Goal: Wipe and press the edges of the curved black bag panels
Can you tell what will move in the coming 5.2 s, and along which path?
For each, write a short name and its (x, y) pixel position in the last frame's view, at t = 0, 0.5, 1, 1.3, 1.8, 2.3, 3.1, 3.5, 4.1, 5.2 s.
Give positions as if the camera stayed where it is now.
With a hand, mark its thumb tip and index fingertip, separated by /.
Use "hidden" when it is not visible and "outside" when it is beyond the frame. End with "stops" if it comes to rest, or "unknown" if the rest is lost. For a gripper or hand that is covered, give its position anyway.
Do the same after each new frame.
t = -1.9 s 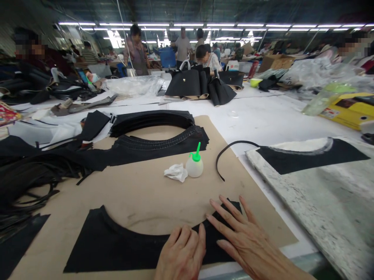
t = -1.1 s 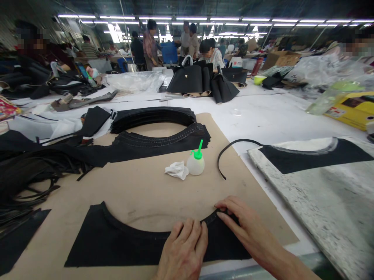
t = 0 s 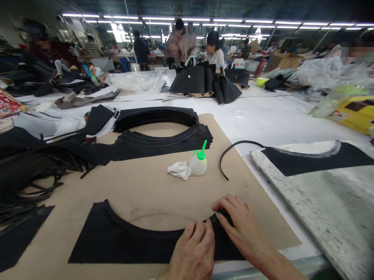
small white wiping cloth: (179, 170) (179, 170) (179, 170) (179, 170) (179, 170) (179, 170) (166, 179) (133, 228) (139, 227) (144, 227)
left hand: (208, 241)/(210, 223) (157, 239)/(166, 224) (107, 252)/(128, 227) (109, 253)/(126, 229) (104, 244)/(114, 224) (104, 241)/(114, 224) (118, 251)/(130, 231) (114, 253)/(128, 234) (117, 251)/(131, 233) (114, 252)/(132, 235)

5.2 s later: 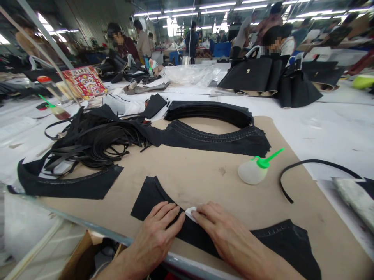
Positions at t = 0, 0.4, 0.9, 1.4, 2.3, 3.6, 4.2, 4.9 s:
small white wiping cloth: (192, 213) (214, 217) (228, 219) (230, 222) (189, 227) (172, 196) (178, 196) (201, 178)
left hand: (174, 224)/(187, 216) (172, 223)/(187, 216) (174, 224)/(187, 218) (174, 223)/(187, 217) (172, 223)/(184, 216) (155, 203)/(167, 196) stops
right hand: (213, 228)/(192, 219) (235, 231)/(209, 222) (251, 233)/(223, 224) (245, 232)/(223, 224) (200, 230)/(188, 232) (177, 199)/(168, 202) (181, 198)/(173, 201) (205, 185)/(195, 178)

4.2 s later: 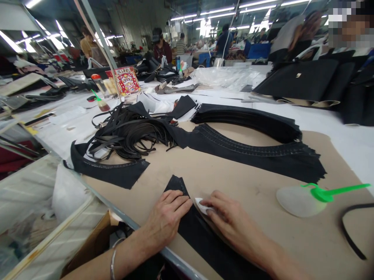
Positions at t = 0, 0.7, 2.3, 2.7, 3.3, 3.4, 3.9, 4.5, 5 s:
curved black bag panel: (212, 249) (212, 249) (184, 217) (164, 166) (150, 148) stops
curved black bag panel: (106, 172) (106, 172) (106, 172) (106, 172) (105, 176) (106, 176) (180, 233) (232, 267) (215, 253)
small white wiping cloth: (202, 205) (230, 192) (239, 194) (239, 194) (239, 194) (239, 194) (239, 194) (239, 194) (236, 199)
left hand: (182, 209)/(194, 203) (181, 208)/(193, 205) (171, 194)/(172, 177) (128, 127)/(127, 126) (121, 168)/(123, 159) (120, 170)/(125, 162) (194, 233)/(199, 233) (231, 259)/(245, 260) (219, 262)/(237, 255)
right hand: (210, 211)/(200, 212) (240, 204)/(226, 193) unknown

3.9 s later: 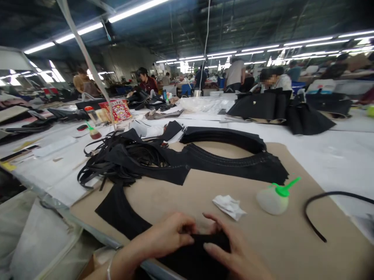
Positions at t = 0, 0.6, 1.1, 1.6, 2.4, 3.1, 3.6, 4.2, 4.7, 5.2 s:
curved black bag panel: (178, 250) (230, 279) (215, 274) stops
small white wiping cloth: (229, 206) (229, 206) (226, 209) (203, 230) (216, 250) (221, 251) (230, 254) (223, 256) (231, 266) (240, 277)
left hand: (191, 245)/(195, 244) (224, 263)/(236, 262) (215, 270)/(230, 260) (184, 237)/(197, 232) (181, 242)/(193, 232) (180, 241)/(194, 232) (180, 239)/(194, 231) (201, 258)/(217, 249) (204, 262)/(218, 255) (206, 263)/(222, 256)
right hand: (212, 245)/(204, 218) (316, 267)/(293, 246) (238, 218)/(233, 220) (208, 235)/(200, 236) (224, 256)/(209, 256) (225, 253)/(208, 252) (239, 261)/(225, 263) (240, 261)/(231, 265) (245, 269)/(238, 272) (248, 272)/(241, 275)

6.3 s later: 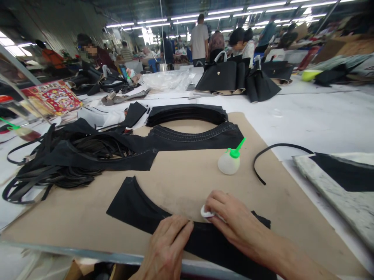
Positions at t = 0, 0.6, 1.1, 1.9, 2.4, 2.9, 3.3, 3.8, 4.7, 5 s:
small white wiping cloth: (207, 212) (202, 220) (204, 226) (221, 220) (232, 227) (236, 227) (244, 229) (266, 224) (238, 221) (228, 222)
left hand: (177, 239)/(193, 224) (190, 243)/(203, 229) (189, 243)/(202, 228) (190, 240)/(207, 228) (204, 242)/(214, 230) (208, 243)/(218, 229) (208, 243)/(218, 230) (206, 239)/(217, 231) (219, 244)/(226, 229) (221, 247)/(227, 231)
right hand: (211, 216)/(209, 224) (215, 223)/(206, 229) (215, 226)/(208, 235) (227, 222)/(223, 229) (234, 225)/(231, 232) (236, 227)/(234, 234) (244, 228)/(242, 236) (276, 232)/(267, 233) (247, 222)/(242, 224) (240, 219)/(238, 224)

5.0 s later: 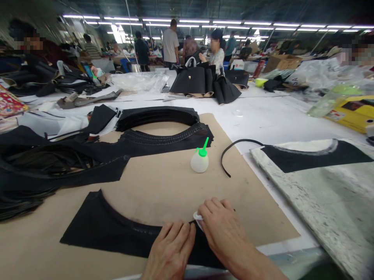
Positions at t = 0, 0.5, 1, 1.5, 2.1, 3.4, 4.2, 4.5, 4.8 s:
small white wiping cloth: (198, 219) (202, 216) (220, 209) (215, 208) (211, 217) (209, 215) (210, 217) (210, 209) (212, 213)
left hand: (188, 246)/(196, 228) (187, 245)/(195, 227) (186, 244)/(194, 226) (187, 244)/(194, 227) (187, 248)/(196, 228) (205, 238)/(211, 223) stops
right hand: (209, 214)/(206, 219) (209, 213)/(206, 216) (218, 209)/(215, 212) (217, 209)/(214, 212) (215, 217)/(212, 221) (215, 215)/(211, 223) (221, 217)/(214, 225) (217, 208)/(212, 215) (217, 210)/(213, 218)

